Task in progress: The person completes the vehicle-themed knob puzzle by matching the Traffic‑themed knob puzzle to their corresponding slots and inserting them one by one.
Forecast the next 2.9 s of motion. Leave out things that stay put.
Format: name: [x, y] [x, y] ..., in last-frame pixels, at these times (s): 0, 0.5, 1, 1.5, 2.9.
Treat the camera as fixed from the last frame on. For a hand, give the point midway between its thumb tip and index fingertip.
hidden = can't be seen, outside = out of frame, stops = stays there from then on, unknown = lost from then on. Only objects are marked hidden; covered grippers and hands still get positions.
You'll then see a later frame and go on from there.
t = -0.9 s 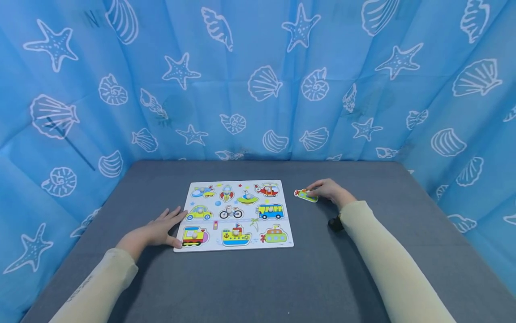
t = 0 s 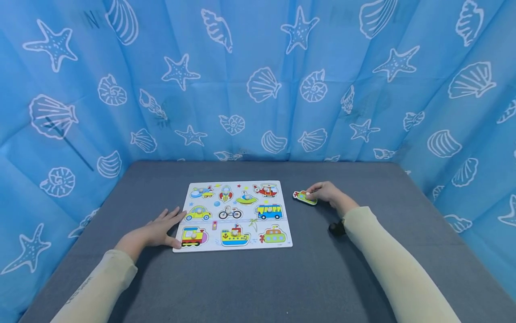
green submarine puzzle piece: [306, 197] [301, 202] [298, 208] [291, 219] [275, 236]
right hand: [311, 195] [306, 200] [302, 207] [296, 216] [280, 232]

